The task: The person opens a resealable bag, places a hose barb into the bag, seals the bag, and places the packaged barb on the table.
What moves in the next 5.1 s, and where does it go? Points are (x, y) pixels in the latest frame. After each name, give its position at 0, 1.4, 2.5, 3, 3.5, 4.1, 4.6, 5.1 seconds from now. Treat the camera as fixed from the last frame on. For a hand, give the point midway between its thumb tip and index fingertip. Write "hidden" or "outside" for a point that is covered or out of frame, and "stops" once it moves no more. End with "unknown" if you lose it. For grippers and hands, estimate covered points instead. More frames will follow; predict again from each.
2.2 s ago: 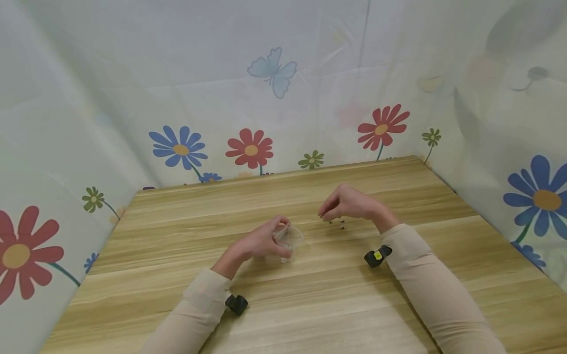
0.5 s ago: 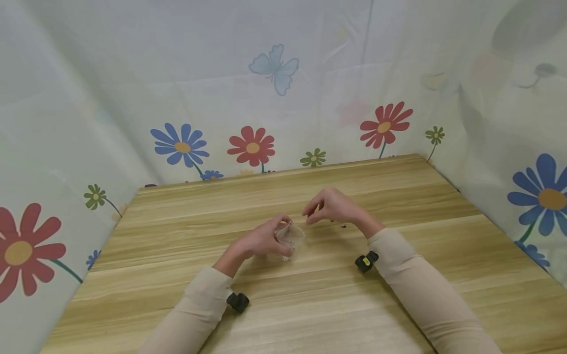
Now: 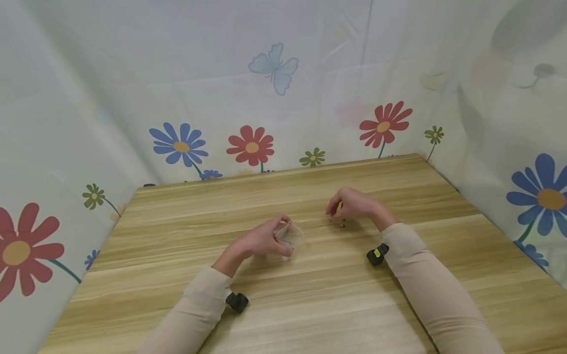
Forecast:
small metal hose barb: (331, 220) (330, 221) (317, 217) (308, 219) (298, 226) (290, 231) (289, 232) hidden
right hand: (323, 217) (323, 220) (310, 215) (301, 217) (293, 225) (287, 229) (285, 230) (288, 226)

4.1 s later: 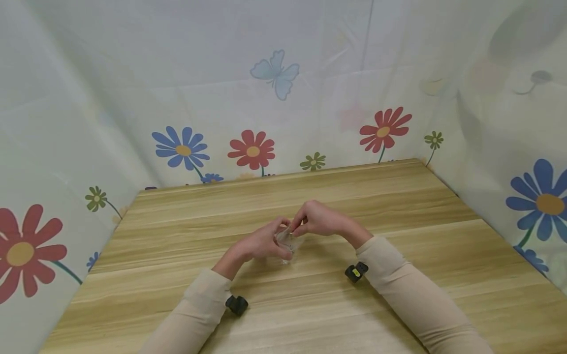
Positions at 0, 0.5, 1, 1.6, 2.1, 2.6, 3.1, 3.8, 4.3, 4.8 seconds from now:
right hand: (287, 232) (286, 233) (289, 229) (317, 216) (333, 217) stops

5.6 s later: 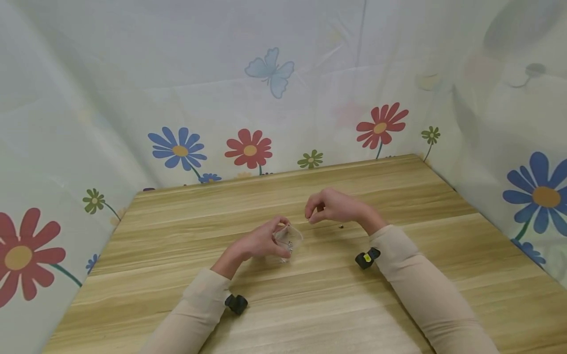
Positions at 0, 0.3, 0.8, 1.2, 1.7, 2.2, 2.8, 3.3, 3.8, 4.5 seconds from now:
small metal hose barb: (309, 221) (300, 228) (292, 235) hidden hidden hidden hidden hidden hidden hidden
right hand: (302, 219) (293, 226) (285, 233) (285, 233) (299, 226) (327, 217) (333, 223) (333, 224) (335, 224) (331, 222)

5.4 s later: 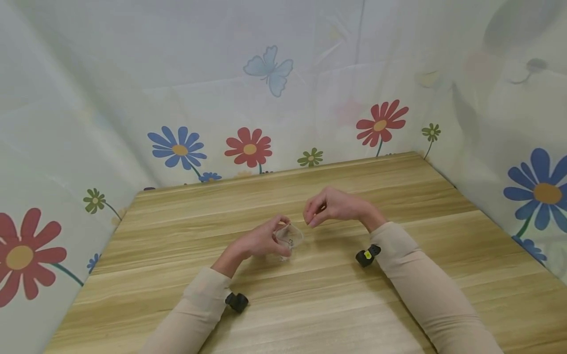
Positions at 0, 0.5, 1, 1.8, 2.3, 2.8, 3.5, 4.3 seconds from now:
small metal hose barb: (309, 225) (296, 227) (290, 232) hidden hidden hidden hidden hidden
right hand: (303, 223) (290, 226) (284, 230) (284, 233) (284, 234) (282, 240) stops

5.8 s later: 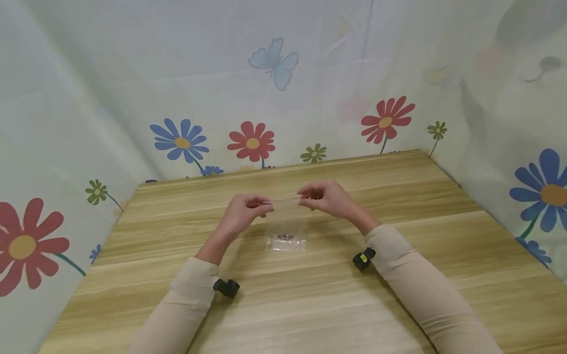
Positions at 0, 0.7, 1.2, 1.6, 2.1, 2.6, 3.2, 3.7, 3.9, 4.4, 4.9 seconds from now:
clear resealable plastic bag: (286, 224) (283, 209) (282, 207) (286, 211) (284, 212) (286, 214) (285, 213) stops
left hand: (268, 205) (263, 192) (265, 191) (272, 194) (274, 193) (275, 194) (274, 193) (275, 195) (276, 196) (272, 193) (271, 196)
right hand: (293, 200) (293, 186) (290, 190) (289, 191) (283, 194) (283, 195) (281, 195) (280, 197) (280, 198) (282, 195) (286, 197)

